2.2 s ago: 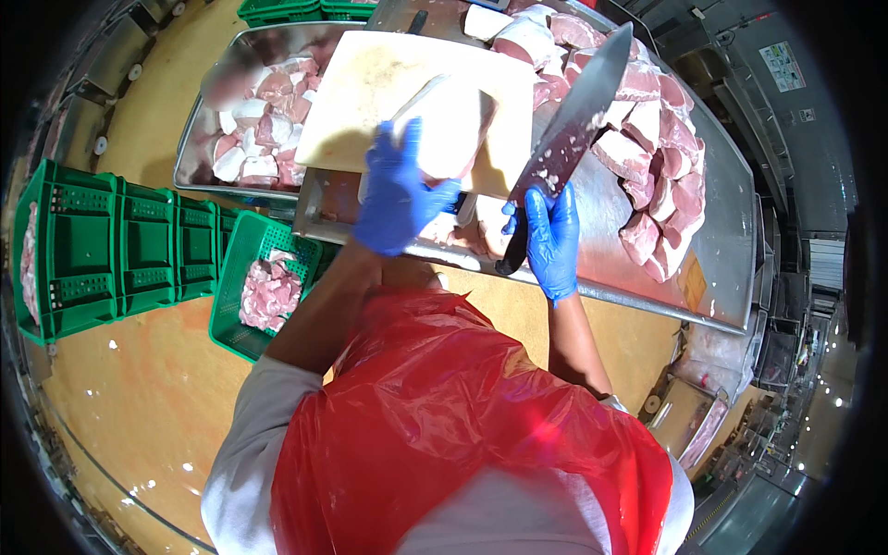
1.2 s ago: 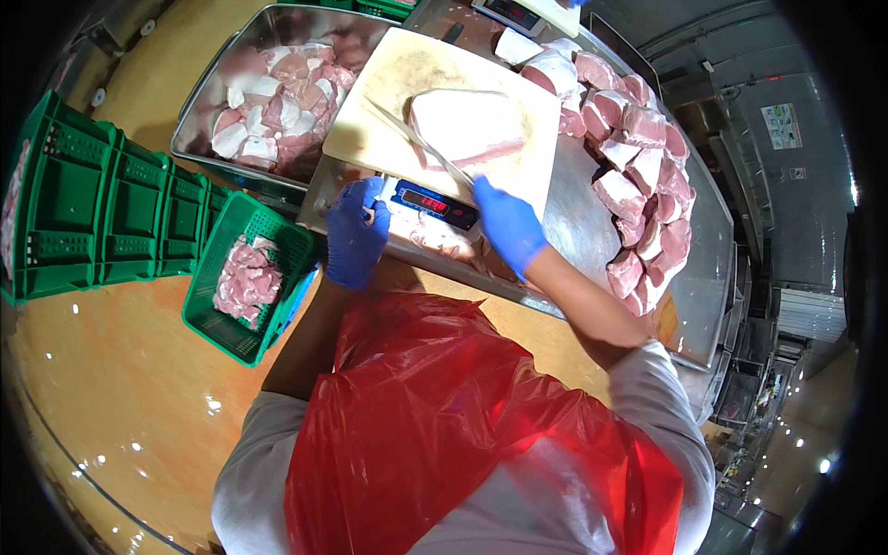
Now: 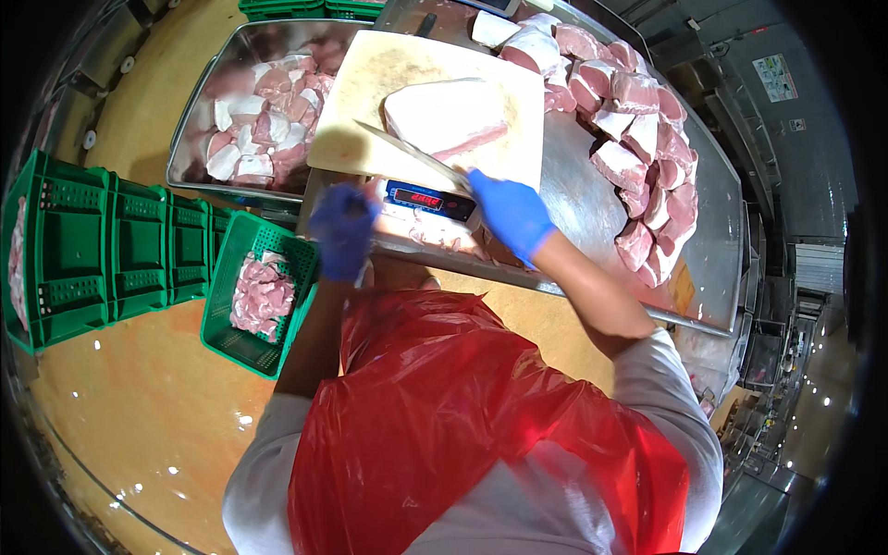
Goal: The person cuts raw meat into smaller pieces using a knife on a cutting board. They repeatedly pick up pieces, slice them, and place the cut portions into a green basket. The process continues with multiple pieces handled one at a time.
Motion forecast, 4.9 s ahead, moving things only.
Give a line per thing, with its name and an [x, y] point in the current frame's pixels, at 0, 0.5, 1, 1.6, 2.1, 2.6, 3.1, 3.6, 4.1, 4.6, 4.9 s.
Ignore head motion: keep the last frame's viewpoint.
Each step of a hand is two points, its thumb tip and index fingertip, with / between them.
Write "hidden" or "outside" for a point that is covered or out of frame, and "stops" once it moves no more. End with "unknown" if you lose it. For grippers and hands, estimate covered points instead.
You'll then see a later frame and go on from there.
large butcher knife with black handle: [430, 162] [564, 147] [547, 192] [418, 96] [498, 207] [433, 149] [591, 195] [657, 175] [466, 131] [494, 210] [505, 169]
pork chunk with white fat cap: [447, 115] [461, 113] [462, 121] [457, 109] [466, 134] [470, 129] [469, 136] [462, 123] [433, 124] [451, 126] [443, 113]
thin pork trimming: hidden hidden hidden hidden hidden [448, 182] [259, 272] hidden hidden hidden hidden
left hand: [365, 205]/[357, 202] [443, 148]/[468, 85] [405, 170]/[435, 157] [405, 140]/[404, 138] [384, 152]/[379, 140] [442, 206]/[442, 185] [258, 274]/[256, 261] [490, 177]/[504, 157] [421, 135]/[396, 129] [419, 136]/[396, 121] [420, 121]/[395, 106]
right hand: [479, 201]/[474, 183] [558, 210]/[559, 208] [547, 250]/[553, 251] [432, 154]/[444, 137] [547, 265]/[550, 254] [488, 212]/[486, 187] [577, 246]/[582, 240] [611, 190]/[635, 163] [477, 176]/[488, 172] [528, 256]/[535, 242] [530, 237]/[538, 222]

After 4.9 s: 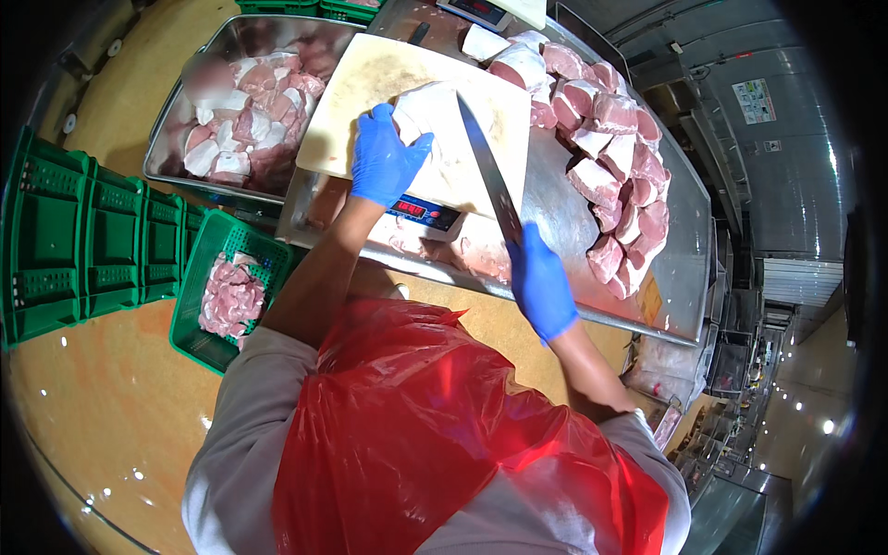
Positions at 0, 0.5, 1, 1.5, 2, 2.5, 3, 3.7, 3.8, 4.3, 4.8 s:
large butcher knife with black handle: [494, 183] [410, 134] [523, 228] [535, 170] [439, 135] [478, 196] [473, 173] [420, 147] [469, 181] [524, 152] [442, 139]
pork chunk with white fat cap: [437, 125] [450, 121] [441, 124] [443, 122] [443, 120] [443, 120] [451, 120] [474, 127] stops
small pork end slice: hidden [396, 133] [236, 261] hidden hidden hidden hidden hidden hidden hidden hidden
left hand: [415, 130]/[392, 113] [402, 138]/[369, 121] [223, 240]/[220, 221] [438, 145]/[447, 92] [390, 212]/[404, 194] [329, 194]/[333, 182] [423, 162]/[428, 151] [387, 169]/[389, 162] [320, 189]/[319, 176] [399, 95]/[407, 74] [405, 179]/[410, 169]
right hand: [514, 249]/[522, 236] [434, 177]/[441, 164] [524, 285]/[533, 278] [517, 219]/[529, 217] [457, 187]/[466, 179] [517, 234]/[513, 216] [501, 230]/[510, 223] [461, 181]/[456, 166] [507, 218]/[503, 200] [509, 201]/[520, 197] [456, 190]/[470, 187]

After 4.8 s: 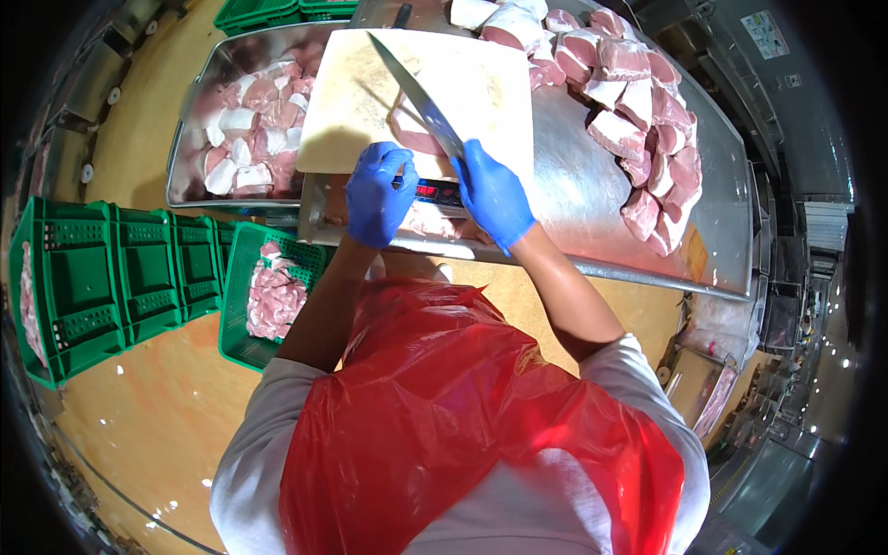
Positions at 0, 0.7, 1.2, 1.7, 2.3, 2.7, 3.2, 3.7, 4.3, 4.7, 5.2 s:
large butcher knife with black handle: [431, 115] [543, 161] [400, 114] [572, 194] [595, 121] [497, 88] [550, 112] [620, 268] [629, 315] [624, 323] [640, 215]
pork chunk with white fat cap: [433, 115] [433, 115] [449, 108] [452, 116] [452, 116] [440, 113] [267, 26] hidden hidden hidden hidden
pink pork loin chunk: hidden hidden hidden hidden hidden hidden hidden hidden [685, 165] [661, 152] [479, 96]
thin pork trimming: hidden hidden [425, 164] [309, 205] hidden hidden hidden hidden hidden hidden hidden
left hand: [403, 163]/[406, 152] [386, 158]/[380, 141] [424, 184]/[421, 165] [311, 215]/[300, 209] [283, 112]/[282, 100] [414, 113]/[418, 102] [290, 11]/[282, 18] [615, 127]/[615, 112] [678, 186]/[694, 171] [661, 138]/[659, 126] [488, 151]/[477, 131]
right hand: [457, 164]/[471, 158] [571, 215]/[577, 202] [451, 159]/[449, 145] [605, 225]/[605, 211] [570, 140]/[568, 137] [494, 104]/[488, 102] [543, 140]/[537, 127] [603, 280]/[598, 286] [616, 319]/[611, 322] [613, 326]/[607, 329] [628, 233]/[626, 232]

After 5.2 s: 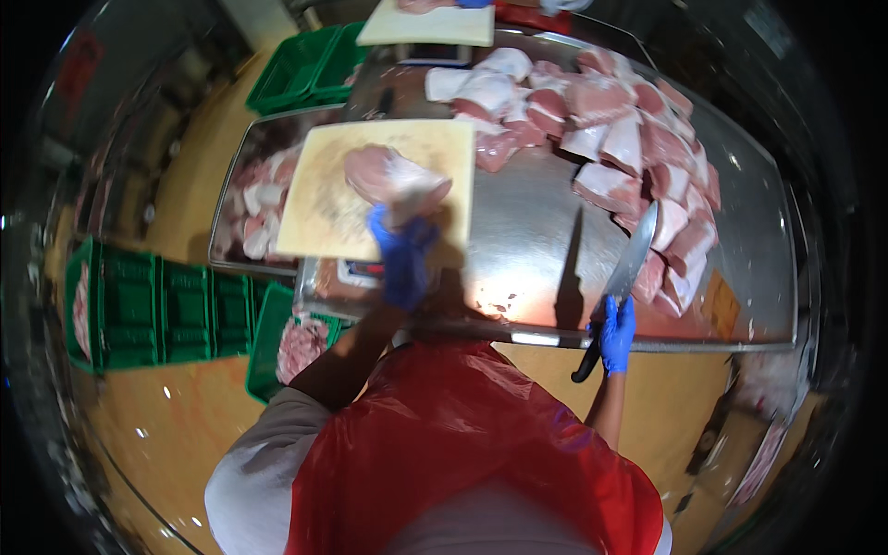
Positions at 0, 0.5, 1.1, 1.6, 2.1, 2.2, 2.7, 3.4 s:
large butcher knife with black handle: [624, 275] [395, 195] [360, 189] [403, 266] [389, 249] [392, 266] [366, 229] [504, 226]
pink pork loin chunk: [397, 182] [362, 209] [365, 203] [377, 214] [382, 209] [380, 210] [384, 205] [391, 200]
small pork scrap: hidden hidden hidden hidden hidden [354, 235] [303, 245] hidden
left hand: [420, 232]/[407, 214] [321, 220]/[314, 208] [361, 225]/[352, 217] [350, 231]/[347, 231] [367, 231]/[358, 229] [365, 238]/[356, 238] [299, 250]/[296, 250] [432, 189]/[404, 159]
right hand: [609, 298]/[609, 297] [404, 239]/[414, 231] [371, 237]/[375, 226] [430, 317]/[430, 300] [415, 315]/[418, 305] [419, 326]/[420, 314] [392, 281]/[394, 262] [474, 278]/[491, 277]

